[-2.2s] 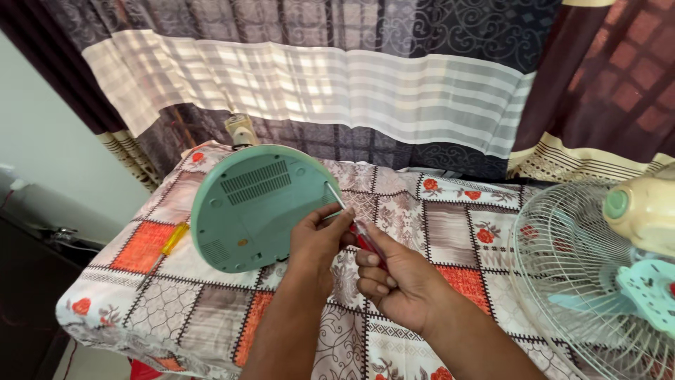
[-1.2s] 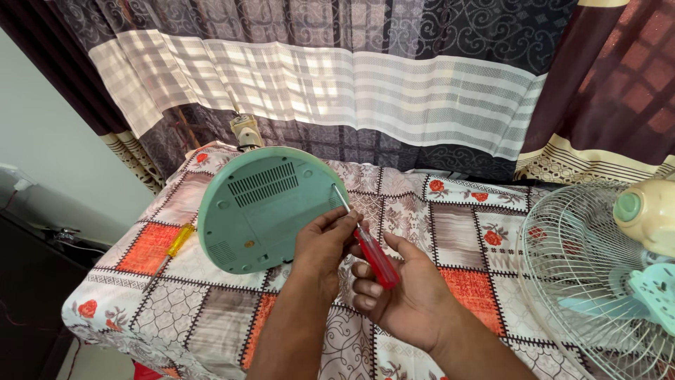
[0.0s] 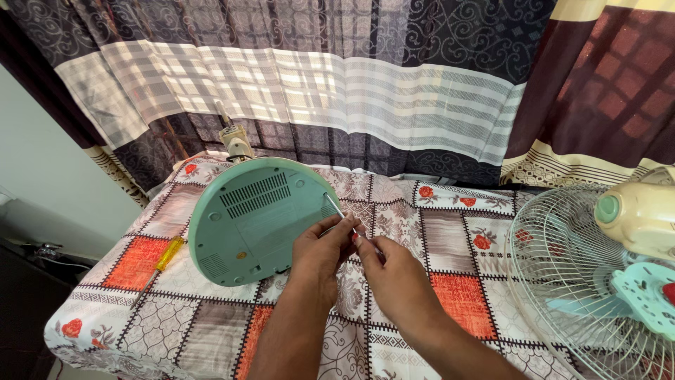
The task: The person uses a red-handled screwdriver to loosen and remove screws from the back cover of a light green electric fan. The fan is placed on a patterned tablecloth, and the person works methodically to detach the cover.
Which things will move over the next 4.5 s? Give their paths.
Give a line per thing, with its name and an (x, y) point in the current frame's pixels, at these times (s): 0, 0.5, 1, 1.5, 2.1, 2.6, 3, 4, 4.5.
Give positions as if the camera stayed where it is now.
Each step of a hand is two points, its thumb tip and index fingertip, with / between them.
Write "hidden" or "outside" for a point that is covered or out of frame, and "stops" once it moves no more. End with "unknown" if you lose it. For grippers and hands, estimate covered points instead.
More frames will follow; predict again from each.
left hand: (350, 219)/(343, 217) (347, 219)/(342, 215) (343, 216)/(344, 214) (342, 216)/(342, 212) (341, 215)/(343, 212) (338, 212)/(345, 211) stops
right hand: (360, 241)/(364, 261) (361, 239)/(364, 256) (380, 238)/(349, 247) (375, 233)/(348, 254) (356, 243)/(369, 254) (351, 245)/(364, 255) (382, 243)/(355, 261) (351, 262)/(371, 266) (378, 242)/(344, 260)

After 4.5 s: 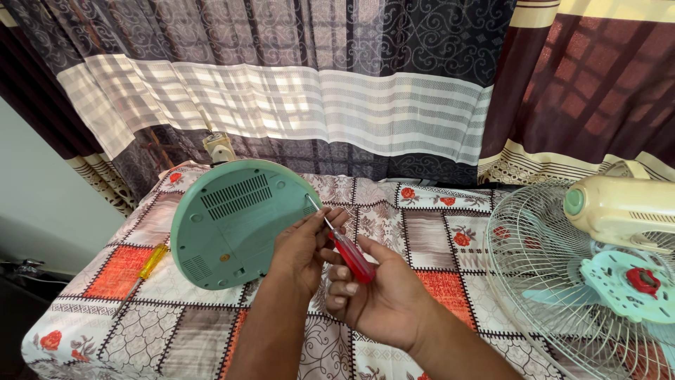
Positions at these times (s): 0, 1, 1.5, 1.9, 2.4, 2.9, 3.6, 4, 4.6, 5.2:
red-handled screwdriver: (336, 236) (334, 231) (328, 223) (332, 236) stops
right hand: (359, 239)/(327, 256) (341, 238)/(341, 257) (341, 258)/(336, 238) (333, 258)/(342, 222) (353, 236)/(334, 256) (337, 243)/(342, 253) (344, 254)/(350, 227) (367, 235)/(344, 260) (345, 245)/(336, 264) (344, 253)/(351, 235)

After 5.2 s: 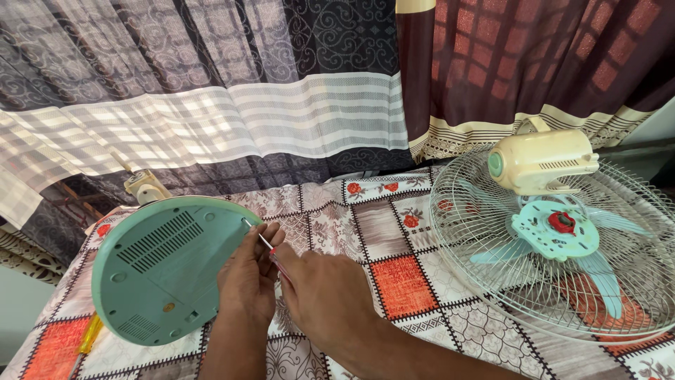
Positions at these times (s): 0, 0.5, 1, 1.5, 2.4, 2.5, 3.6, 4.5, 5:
right hand: (283, 278)/(287, 257) (271, 288)/(280, 247) (301, 257)/(277, 284) (278, 260)/(278, 284) (266, 265)/(287, 276) (286, 244)/(280, 283) (279, 266)/(286, 270) (264, 300)/(280, 231) (296, 257)/(271, 289)

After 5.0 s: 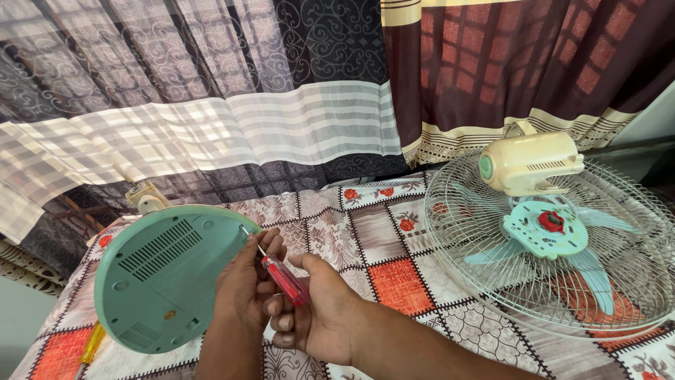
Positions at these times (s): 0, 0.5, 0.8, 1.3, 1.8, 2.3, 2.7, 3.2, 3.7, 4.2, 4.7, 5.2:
right hand: (293, 260)/(269, 292) (271, 277)/(278, 286) (276, 287)/(291, 268) (274, 291)/(288, 262) (298, 271)/(273, 298) (284, 268)/(281, 293) (274, 279)/(293, 276) (291, 293)/(277, 254) (285, 243)/(287, 274) (284, 260)/(270, 282) (274, 271)/(285, 263) (281, 280)/(262, 258)

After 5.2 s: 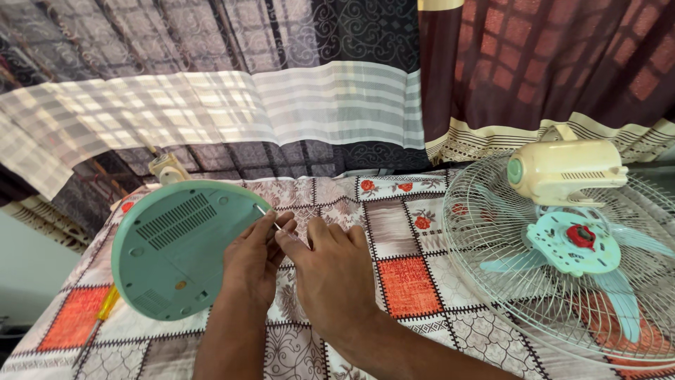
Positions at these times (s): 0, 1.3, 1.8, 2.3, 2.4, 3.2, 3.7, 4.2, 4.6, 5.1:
red-handled screwdriver: (282, 231) (301, 246) (297, 244) (307, 246) (305, 245) (308, 239) (302, 243) (309, 245) (304, 248) (303, 245)
left hand: (270, 214)/(276, 213) (282, 224)/(285, 218) (286, 225)/(287, 220) (285, 228)/(286, 221) (284, 228)/(287, 221) (294, 223)/(289, 222) (294, 227)/(288, 224) (296, 230)/(288, 226) (299, 234)/(295, 230) (300, 240)/(303, 237)
right hand: (296, 258)/(280, 235) (313, 259)/(311, 266) (315, 271)/(317, 241) (357, 252)/(328, 280) (357, 257)/(330, 285) (329, 273)/(343, 253) (315, 286)/(334, 249) (352, 260)/(343, 278) (327, 278)/(336, 271) (333, 274)/(320, 250)

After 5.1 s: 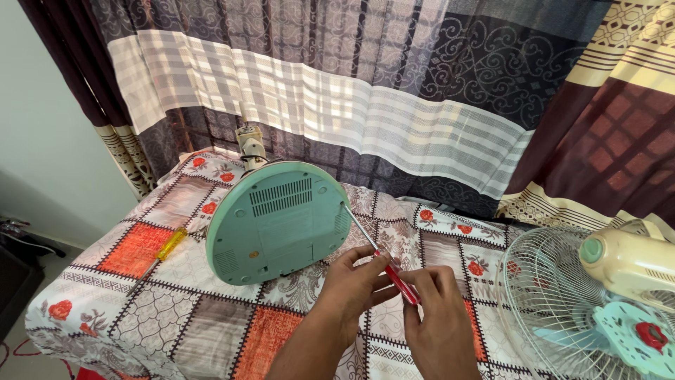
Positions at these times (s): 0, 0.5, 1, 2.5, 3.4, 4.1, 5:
left hand: (384, 255)/(378, 251) (383, 256)/(379, 250) (386, 256)/(380, 250) (382, 247)/(394, 253) (378, 245)/(386, 241) stops
right hand: (407, 298)/(402, 271) (416, 273)/(392, 293) (403, 266)/(399, 280) (393, 263)/(381, 283) (410, 253)/(388, 266) (388, 260)/(391, 269) (415, 253)/(387, 283)

